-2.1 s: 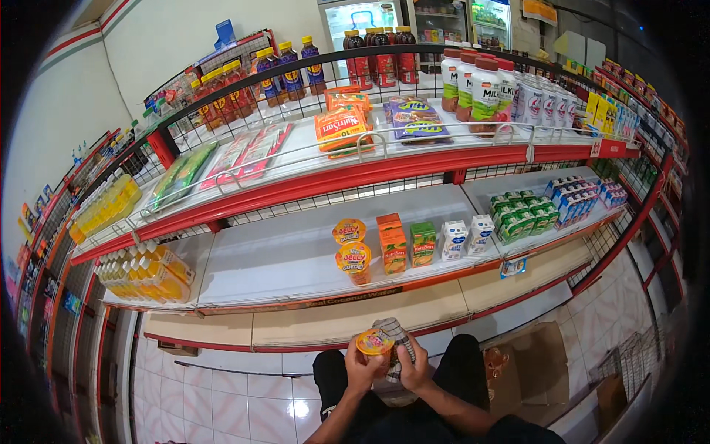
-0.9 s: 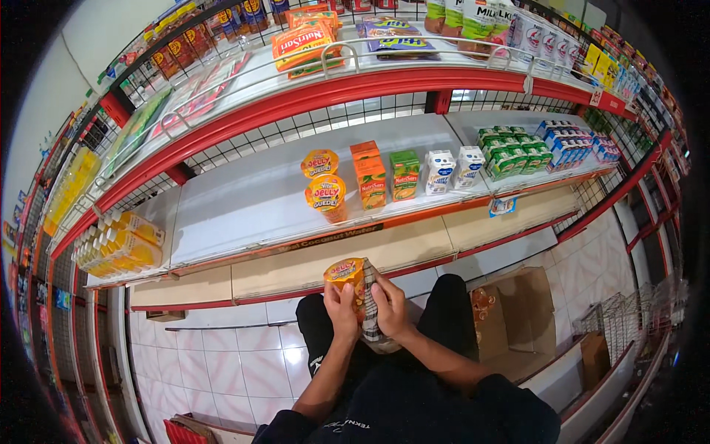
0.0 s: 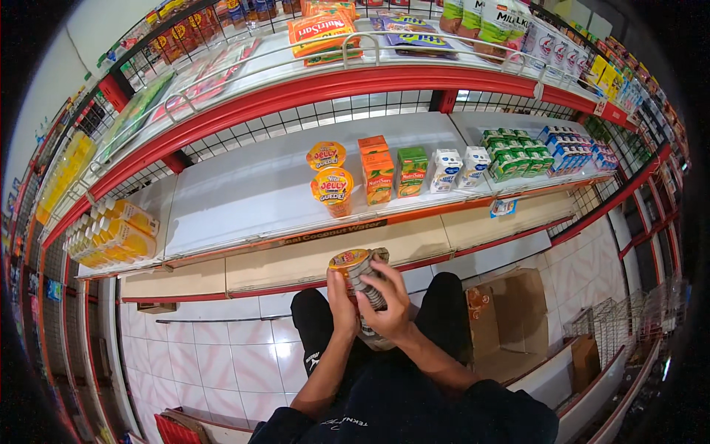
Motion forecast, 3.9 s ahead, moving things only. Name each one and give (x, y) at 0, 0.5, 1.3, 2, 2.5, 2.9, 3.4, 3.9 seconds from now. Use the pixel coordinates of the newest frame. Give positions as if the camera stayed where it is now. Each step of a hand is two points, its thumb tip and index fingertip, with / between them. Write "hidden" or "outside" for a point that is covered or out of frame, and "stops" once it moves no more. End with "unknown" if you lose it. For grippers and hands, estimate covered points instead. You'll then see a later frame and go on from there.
gray checkered cloth: (371, 289) (371, 284) (377, 289) (374, 291) (370, 287) (373, 284) (371, 283) (390, 273)
left hand: (335, 272)/(343, 261) (339, 273)/(348, 264) (349, 275)/(345, 259) (348, 276)/(347, 264) (344, 272)/(349, 260) (347, 270)/(343, 255) (347, 272)/(347, 260) (332, 270)/(336, 257)
right hand: (363, 292)/(369, 274) (363, 298)/(374, 262) (373, 287)/(378, 255) (372, 289)/(373, 258) (370, 287)/(374, 254) (371, 286)/(373, 255) (370, 290)/(373, 260) (390, 272)/(393, 252)

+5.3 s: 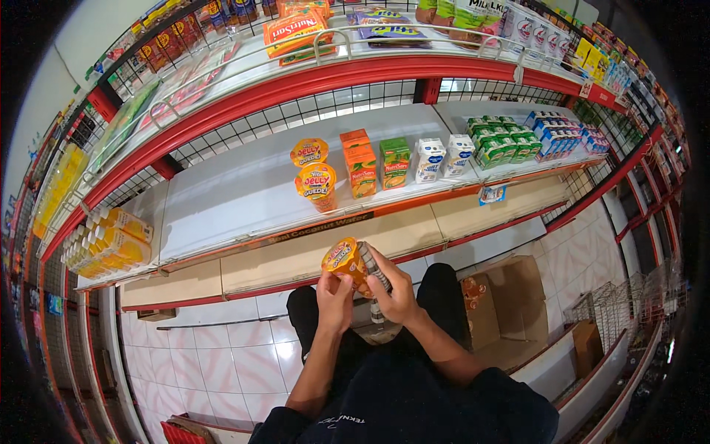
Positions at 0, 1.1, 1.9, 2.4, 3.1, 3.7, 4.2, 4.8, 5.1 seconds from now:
orange jelly drink cup: (346, 263) (277, 255) (270, 190) (277, 174) stops
gray checkered cloth: (375, 280) (339, 273) (313, 263) (305, 254) (388, 307) (462, 320) (461, 341) (459, 333) (464, 328)
left hand: (347, 275)/(339, 254) (307, 264)/(274, 235) (294, 196)/(266, 177) (293, 193)/(274, 172) (379, 293)/(370, 276) (468, 299)/(466, 293) (471, 312)/(467, 306) stops
right hand: (370, 279)/(368, 251) (342, 248)/(338, 226) (292, 233)/(301, 198) (280, 221)/(300, 187) (388, 286)/(388, 281) (475, 313)/(475, 311) (475, 331)/(476, 333) (443, 320)/(452, 310) (455, 326)/(460, 320)

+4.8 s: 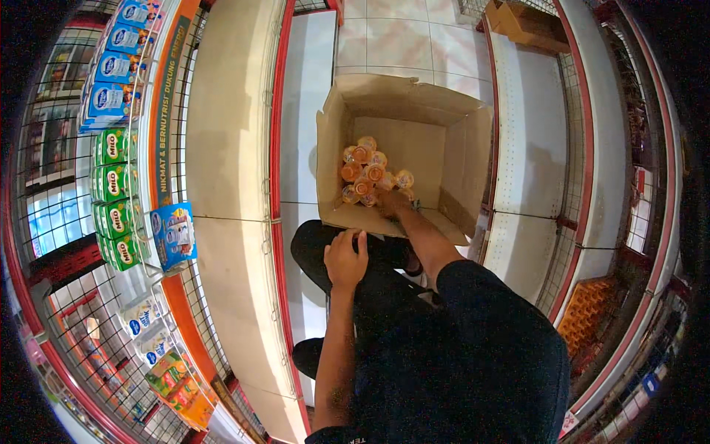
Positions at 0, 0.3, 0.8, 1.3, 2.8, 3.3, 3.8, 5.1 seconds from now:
orange jelly drink cup: hidden hidden (323, 245) (286, 319) (269, 409) (264, 411) (266, 416) (256, 410)
gray checkered cloth: (406, 198) (396, 215) (362, 269) (286, 328) (264, 418) (267, 421) (272, 423) (264, 416)
left hand: (364, 234)/(356, 231) (362, 234)/(357, 232) (313, 247)/(328, 232) (277, 330)/(283, 306) (281, 410)/(258, 403) (267, 421)/(259, 403) (266, 424)/(260, 409) (260, 418)/(252, 402)
right hand: (380, 214)/(373, 194) (389, 218)/(387, 203) (361, 282)/(348, 263) (299, 344)/(287, 327) (282, 422)/(255, 417) (296, 429)/(268, 422) (297, 427)/(270, 426) (280, 419)/(249, 413)

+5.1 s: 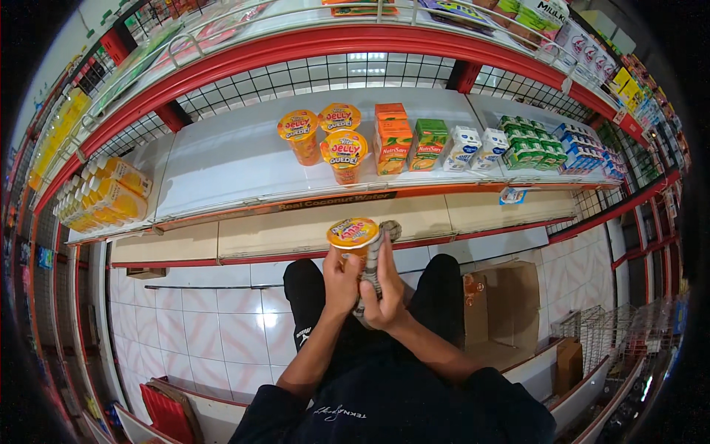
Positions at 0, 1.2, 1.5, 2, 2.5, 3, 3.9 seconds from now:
orange jelly drink cup: (353, 243) (339, 247) (341, 240) (338, 242) (335, 250) (327, 245) (335, 254)
gray checkered cloth: (375, 261) (365, 260) (368, 249) (364, 254) (366, 245) (378, 274) (389, 274)
left hand: (354, 251)/(351, 236) (341, 255)/(332, 233) (336, 251)/(334, 234) (324, 249)/(330, 236) (314, 248)/(334, 235) (302, 247)/(326, 227) (319, 263)/(334, 235)
right hand: (369, 280)/(382, 242) (363, 282)/(367, 250) (362, 284)/(363, 255) (358, 286)/(355, 258) (374, 270)/(362, 250) (373, 278)/(374, 265) (371, 277)/(388, 261)

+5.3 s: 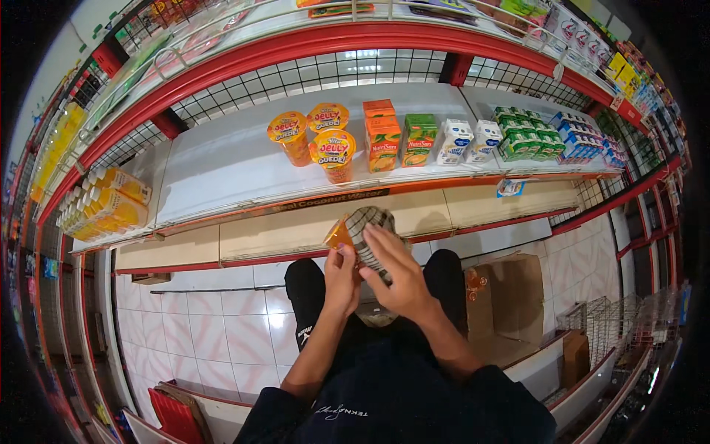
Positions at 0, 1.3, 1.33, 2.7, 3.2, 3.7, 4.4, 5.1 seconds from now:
orange jelly drink cup: (342, 238) (347, 265) (347, 265) (334, 274) (322, 263) (322, 266) (322, 254) (332, 255)
gray checkered cloth: (371, 236) (364, 255) (367, 256) (350, 250) (338, 242) (339, 247) (349, 267) (358, 274)
left hand: (342, 246)/(346, 239) (370, 281)/(346, 241) (369, 279)/(341, 239) (327, 274)/(335, 246) (329, 276)/(322, 245) (349, 275)/(327, 244) (304, 257)/(316, 238) (323, 261)/(325, 240)
right hand: (373, 264)/(374, 231) (370, 271)/(363, 248) (372, 271)/(366, 247) (358, 285)/(343, 265) (343, 276)/(328, 259) (340, 281)/(333, 250) (344, 288)/(355, 247) (350, 280)/(363, 243)

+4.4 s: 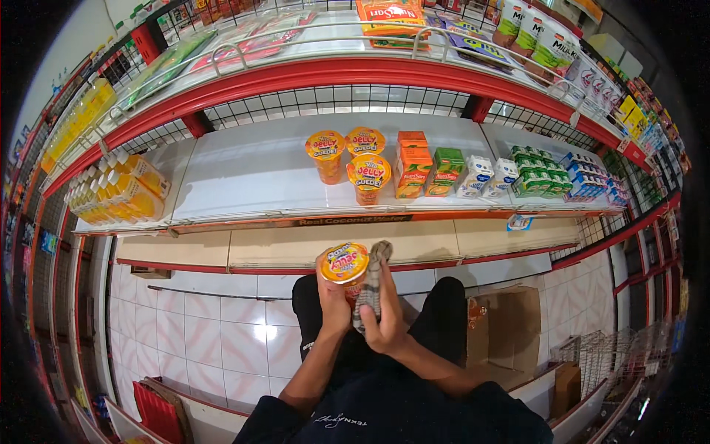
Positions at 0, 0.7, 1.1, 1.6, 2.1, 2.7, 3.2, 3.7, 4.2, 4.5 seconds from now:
orange jelly drink cup: (344, 271) (355, 272) (377, 271) (376, 277) (374, 276) (361, 298) (330, 250) (315, 185) (326, 179) (326, 180)
gray checkered cloth: (372, 285) (377, 293) (389, 315) (401, 310) (401, 304) (388, 284) (367, 273) (339, 267) (338, 257) (336, 257)
left hand: (328, 272)/(338, 255) (347, 277)/(347, 257) (364, 273)/(361, 256) (393, 287)/(374, 262) (376, 287)/(364, 265) (381, 295)/(369, 269) (337, 262)/(326, 235) (335, 200)/(297, 173) (336, 199)/(306, 173) (333, 201)/(306, 177)
right hand: (365, 305)/(379, 267) (369, 297)/(384, 264) (376, 310)/(398, 272) (383, 316)/(408, 273) (386, 315)/(405, 275) (389, 301)/(390, 272) (375, 282)/(372, 257) (333, 252)/(343, 197) (331, 243)/(349, 194) (329, 241)/(350, 192)

